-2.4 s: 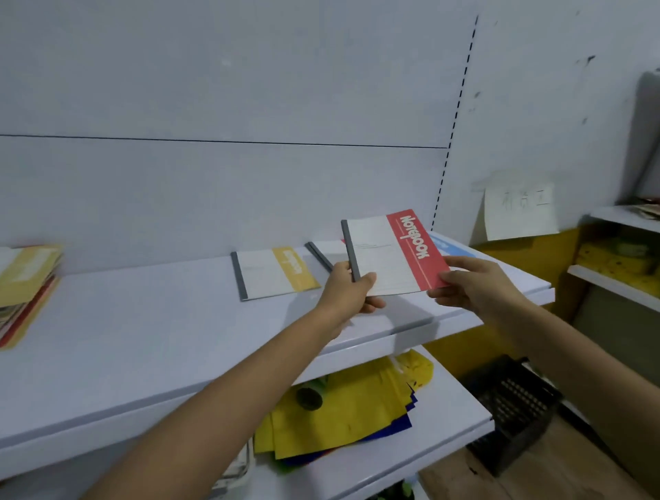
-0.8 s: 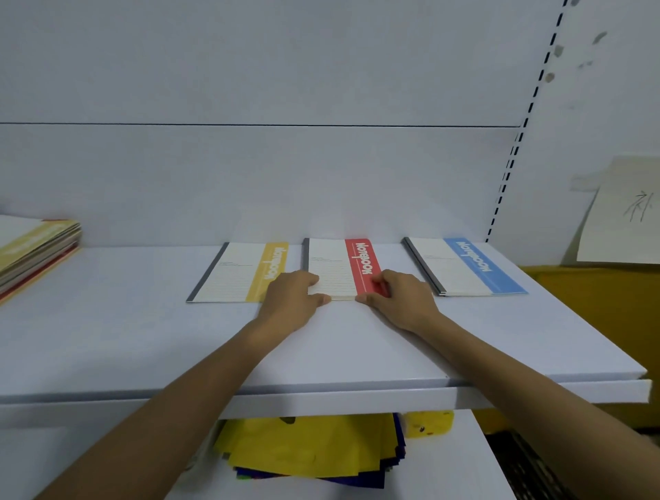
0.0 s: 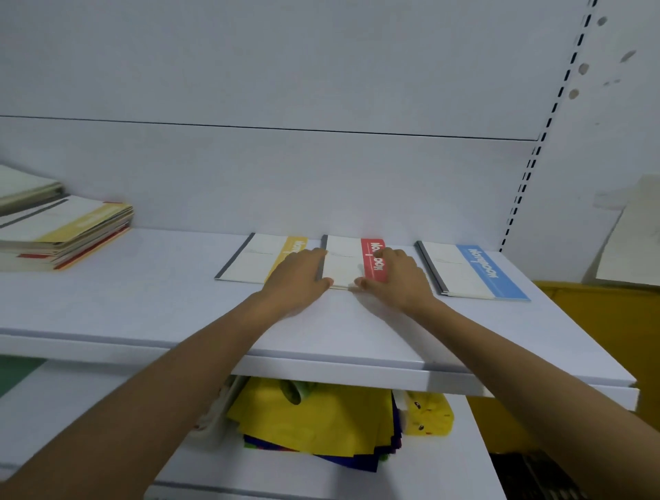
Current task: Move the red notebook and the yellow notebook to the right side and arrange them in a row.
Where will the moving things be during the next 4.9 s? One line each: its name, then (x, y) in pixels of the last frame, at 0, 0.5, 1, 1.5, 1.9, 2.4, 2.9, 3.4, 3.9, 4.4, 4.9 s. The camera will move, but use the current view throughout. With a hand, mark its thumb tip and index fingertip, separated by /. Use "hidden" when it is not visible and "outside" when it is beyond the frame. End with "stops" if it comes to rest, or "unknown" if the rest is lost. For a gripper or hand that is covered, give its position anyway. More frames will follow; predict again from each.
yellow-striped notebook: (64, 220) (64, 220) (64, 220) (64, 220) (77, 222) (60, 212) outside outside (48, 255) (182, 284) (266, 289)
red-striped notebook: hidden hidden hidden hidden hidden hidden outside outside outside (46, 305) (225, 266)
left hand: (331, 276)/(327, 251) (117, 289)/(122, 248) outside outside outside outside outside outside outside (110, 286)/(127, 279) (196, 290)/(206, 281)
right hand: (354, 279)/(377, 253) (176, 283)/(198, 250) outside/(27, 282) (67, 225)/(70, 244) (69, 231)/(62, 234) (65, 222)/(55, 236) outside/(7, 217) outside outside (130, 373)/(101, 318) (296, 313)/(286, 275)

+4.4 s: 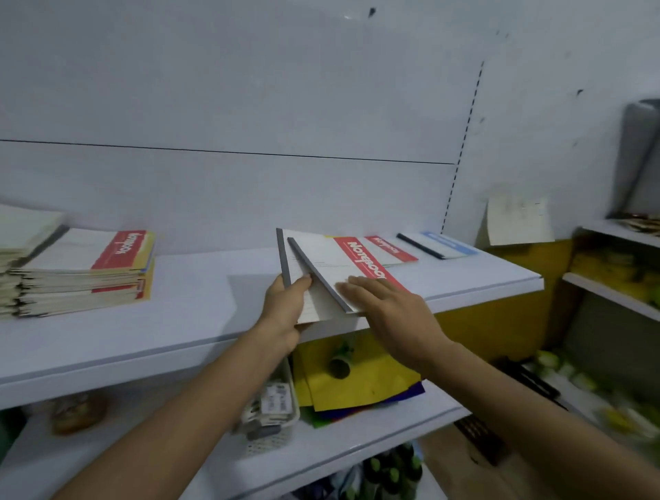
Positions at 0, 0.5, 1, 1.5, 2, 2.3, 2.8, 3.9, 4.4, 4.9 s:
yellow-striped notebook: (307, 276) (364, 270) (328, 250) (318, 251) (329, 255) (321, 256) (322, 256) (313, 254) stops
red-striped notebook: (345, 271) (398, 238) (380, 230) (371, 251) (372, 250) (371, 252) (372, 252) (360, 246) stops
red-striped notebook: (88, 250) (88, 250) (88, 250) (88, 250) (88, 250) (88, 250) (88, 250) (88, 250) (88, 250) (119, 256)
left hand: (312, 271)/(312, 267) (351, 268)/(347, 263) (319, 249)/(315, 247) (315, 248)/(308, 246) (348, 256)/(330, 243) (347, 268)/(323, 260) (341, 269)/(323, 260) (181, 293)/(170, 289) (42, 300)/(50, 294) (21, 246)/(76, 291)
right hand: (366, 317)/(341, 286) (443, 259)/(430, 240) (406, 243)/(396, 226) (376, 258)/(368, 250) (377, 260)/(369, 255) (376, 262)/(370, 255) (374, 260)/(363, 252) (218, 269)/(210, 260) (61, 285)/(68, 247) (116, 275)/(92, 251)

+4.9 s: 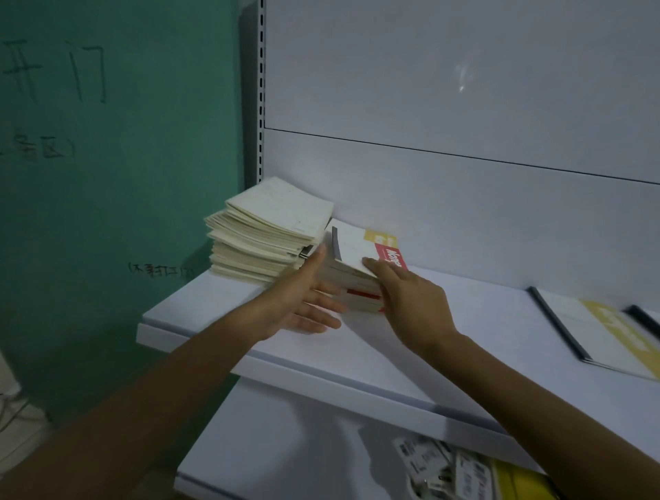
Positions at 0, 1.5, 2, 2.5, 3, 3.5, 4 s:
red-striped notebook: (368, 258) (335, 278) (402, 286) outside outside outside outside
yellow-striped notebook: (366, 234) (391, 260) (499, 268) outside outside outside outside
left hand: (325, 243)/(345, 294) (319, 281)/(323, 273) (394, 293)/(398, 284) outside outside outside outside
right hand: (378, 288)/(366, 258) (396, 262)/(403, 273) (541, 264)/(540, 265) outside outside outside outside

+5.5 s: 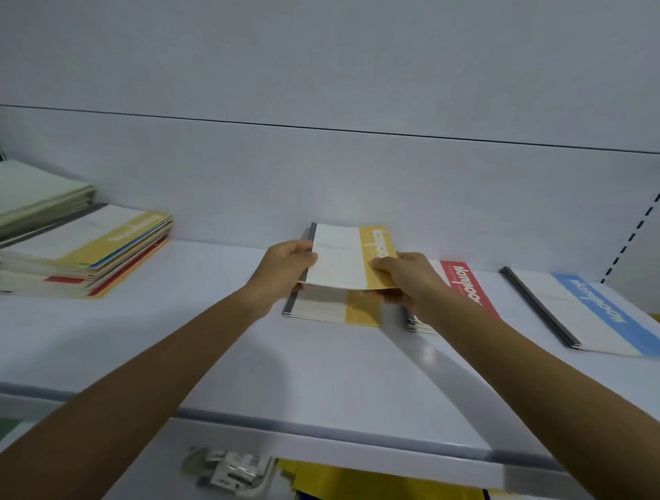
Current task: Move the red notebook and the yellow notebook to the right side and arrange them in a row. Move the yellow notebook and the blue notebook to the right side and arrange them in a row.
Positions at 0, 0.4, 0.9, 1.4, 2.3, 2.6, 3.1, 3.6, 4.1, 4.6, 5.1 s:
yellow-striped notebook: (351, 257) (336, 284) stops
yellow-striped notebook: (88, 235) (88, 235) (88, 235) (88, 235) (66, 234) (66, 241) (4, 217) outside outside outside outside
yellow-striped notebook: hidden hidden hidden hidden hidden outside (21, 235) (51, 234) (29, 180) outside outside
yellow-striped notebook: hidden hidden hidden hidden hidden hidden hidden hidden (18, 241) (82, 240) (127, 240)
left hand: (316, 253)/(324, 247) (315, 285)/(307, 276) (306, 287)/(305, 284) (249, 289)/(252, 272) (3, 279)/(17, 271) (12, 262)/(37, 270) outside outside outside outside/(33, 248) outside
right hand: (371, 264)/(372, 266) (357, 294)/(370, 279) (343, 291)/(347, 281) (284, 281)/(281, 278) (81, 240)/(103, 251) (102, 246)/(109, 255) (46, 205)/(57, 226) (17, 269)/(46, 247) (86, 163)/(88, 167) outside (101, 236)/(116, 227)

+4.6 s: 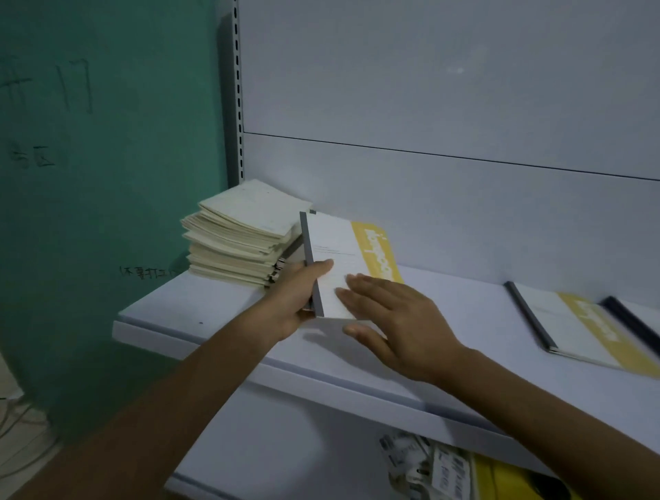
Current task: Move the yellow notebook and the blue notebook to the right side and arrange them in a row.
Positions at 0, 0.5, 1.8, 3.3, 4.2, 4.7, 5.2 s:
yellow-striped notebook: (276, 232) (262, 207) (384, 264) hidden hidden hidden hidden
yellow-striped notebook: (351, 264) (298, 218) (417, 285) hidden hidden hidden hidden
yellow-striped notebook: (359, 257) (364, 258) (486, 274) outside (589, 322) (600, 322) (584, 328)
left hand: (331, 258)/(342, 262) (280, 217)/(283, 208) (412, 273)/(412, 268) outside/(633, 265) (596, 355)/(550, 319) (607, 357)/(551, 325) (541, 336)/(507, 311)
right hand: (347, 319)/(342, 292) (363, 254)/(366, 247) (539, 292)/(548, 288) outside (595, 368)/(598, 317) (614, 353)/(593, 340) (587, 348)/(584, 319)

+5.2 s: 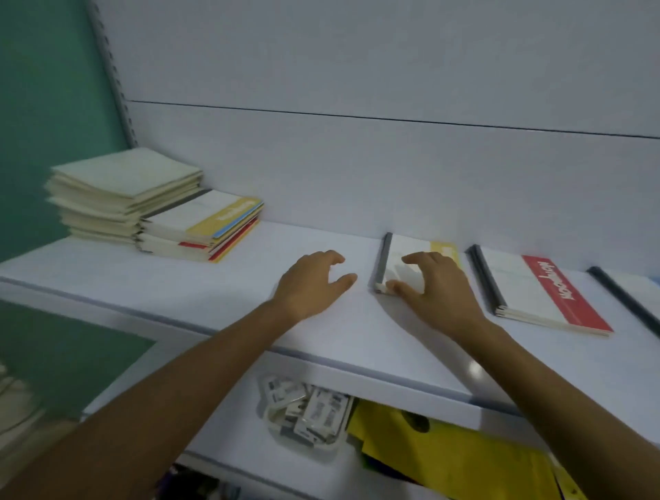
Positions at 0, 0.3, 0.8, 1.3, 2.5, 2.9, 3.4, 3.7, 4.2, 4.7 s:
yellow-striped notebook: (202, 213) (202, 213) (202, 213) (207, 212) (175, 231) (236, 233) (409, 289) (461, 304) (424, 248) (429, 271)
blue-striped notebook: hidden hidden hidden (184, 196) (230, 221) (291, 217) (539, 322) outside (567, 263) (492, 225)
left hand: (354, 274)/(341, 256) (266, 269)/(263, 268) (150, 241)/(156, 243) (127, 212)/(157, 243) (118, 237)/(130, 230) (181, 240)/(197, 238) (362, 311)/(375, 296) (429, 328)/(436, 305) (404, 256)/(410, 246) (424, 290)/(442, 271)
right hand: (389, 282)/(403, 259) (294, 274)/(304, 260) (176, 235)/(188, 202) (176, 224)/(184, 216) (240, 228)/(248, 232) (314, 238)/(324, 236) (631, 375)/(630, 371) outside (622, 302)/(624, 302) (528, 251)/(528, 251)

